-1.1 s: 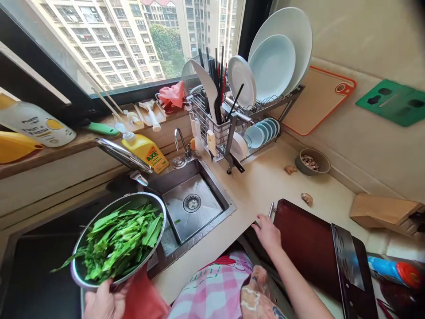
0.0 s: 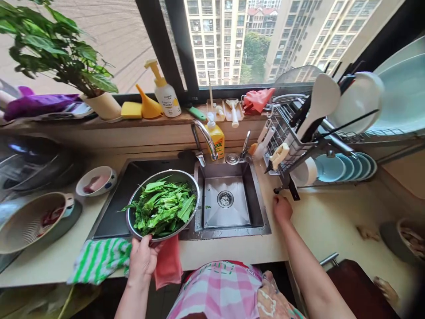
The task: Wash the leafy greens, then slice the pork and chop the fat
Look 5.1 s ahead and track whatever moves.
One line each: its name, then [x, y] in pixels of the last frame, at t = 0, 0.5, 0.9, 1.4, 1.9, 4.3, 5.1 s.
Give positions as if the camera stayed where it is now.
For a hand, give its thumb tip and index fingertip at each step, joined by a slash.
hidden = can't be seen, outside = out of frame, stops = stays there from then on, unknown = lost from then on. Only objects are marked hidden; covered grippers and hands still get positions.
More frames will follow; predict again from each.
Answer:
perforated steel colander: [163, 205] [156, 212] [154, 203] [153, 197] [155, 196] [168, 194] [164, 196]
bunch of leafy greens: [163, 207] [155, 214] [154, 205] [152, 199] [154, 197] [168, 195] [163, 198]
round metal drain stopper: [225, 198] [225, 198] [225, 198] [225, 198] [225, 198] [225, 198] [219, 184]
left hand: [154, 234]/[146, 232] [147, 240]/[138, 236] [146, 228]/[139, 226] [145, 220]/[138, 217] [144, 213]/[137, 212] [157, 210]/[150, 207] [152, 214]/[144, 211]
right hand: [275, 198]/[273, 197] [230, 194]/[229, 195] [200, 167]/[205, 160] [215, 171]/[215, 173] [204, 196]/[203, 192] [227, 184]/[225, 184] [215, 179]/[217, 181]

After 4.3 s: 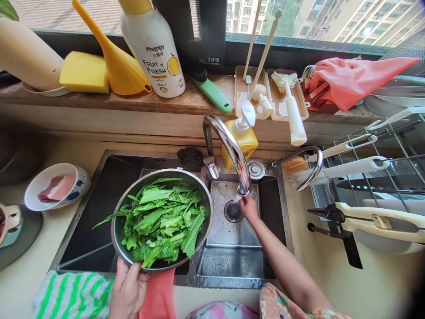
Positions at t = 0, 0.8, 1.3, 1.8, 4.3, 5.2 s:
perforated steel colander: [162, 220] [156, 226] [155, 224] [157, 224] [272, 229] [260, 218]
bunch of leafy greens: [162, 222] [151, 231] [154, 226] [155, 229] [230, 294] [249, 284]
round metal drain stopper: [233, 212] [229, 191] [235, 213] [233, 211] hidden hidden
left hand: [143, 256]/[134, 242] [135, 268]/[124, 252] [136, 261]/[129, 249] [136, 266]/[127, 250] [240, 190]/[239, 190] [238, 223]/[240, 221]
right hand: [242, 200]/[238, 198] [227, 192]/[229, 193] [235, 220]/[236, 215] [236, 209]/[236, 202] [288, 258]/[300, 239] [286, 247]/[297, 220]

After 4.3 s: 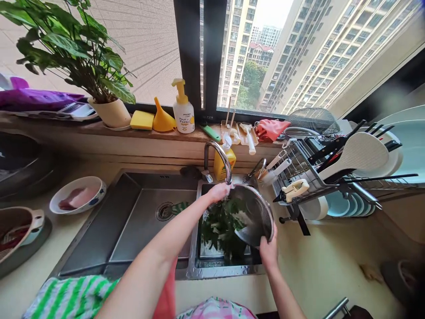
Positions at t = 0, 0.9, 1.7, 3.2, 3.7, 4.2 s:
perforated steel colander: [251, 215] [242, 207] [237, 212] [227, 223] [236, 212] [212, 230]
bunch of leafy greens: [224, 227] [235, 235] [236, 258] stops
left hand: [228, 190]/[227, 190] [228, 221]/[229, 220] [215, 206]/[214, 198] [209, 221]/[209, 211] [218, 228]/[218, 230] [194, 227]/[191, 231]
right hand: [264, 236]/[271, 222] [260, 224]/[265, 204] [259, 220]/[259, 212] [244, 223]/[243, 224] [254, 198]/[252, 194] [239, 236]/[237, 237]

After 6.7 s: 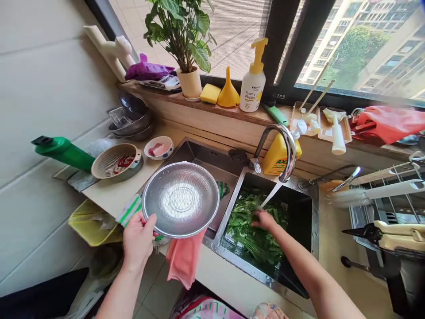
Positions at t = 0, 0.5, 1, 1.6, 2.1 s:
perforated steel colander: [181, 199] [178, 199] [190, 203] [222, 197] [246, 193]
bunch of leafy greens: [256, 230] [257, 224] [258, 226] [247, 241] [247, 241]
green and white striped towel: [133, 211] [133, 211] [133, 211] [133, 211] [136, 225]
left hand: [157, 214]/[146, 223] [157, 216]/[144, 226] [166, 219]/[156, 228] [174, 230]/[175, 221] [144, 231]/[147, 223]
right hand: [255, 225]/[252, 211] [255, 245]/[248, 233] [261, 224]/[261, 218] unknown

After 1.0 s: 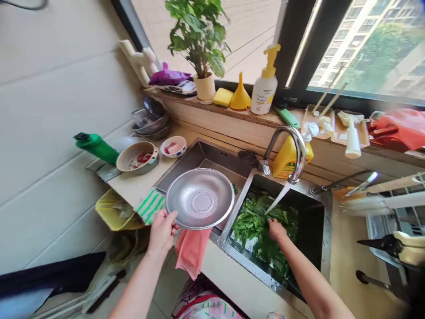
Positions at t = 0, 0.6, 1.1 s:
perforated steel colander: [200, 198] [230, 195] [254, 193]
bunch of leafy greens: [264, 229] [253, 242] [253, 242]
green and white striped towel: [151, 206] [151, 206] [151, 214]
left hand: [178, 211]/[169, 217] [184, 222]/[185, 214] [157, 220]/[160, 214]

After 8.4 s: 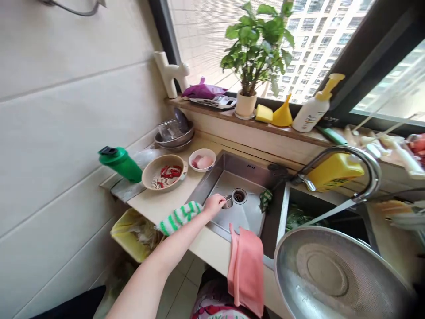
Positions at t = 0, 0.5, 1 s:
round metal drain strainer: [228, 201] [251, 193] [268, 197]
left hand: [226, 203]/[226, 204] [248, 201]/[250, 199] [351, 212]/[347, 213]

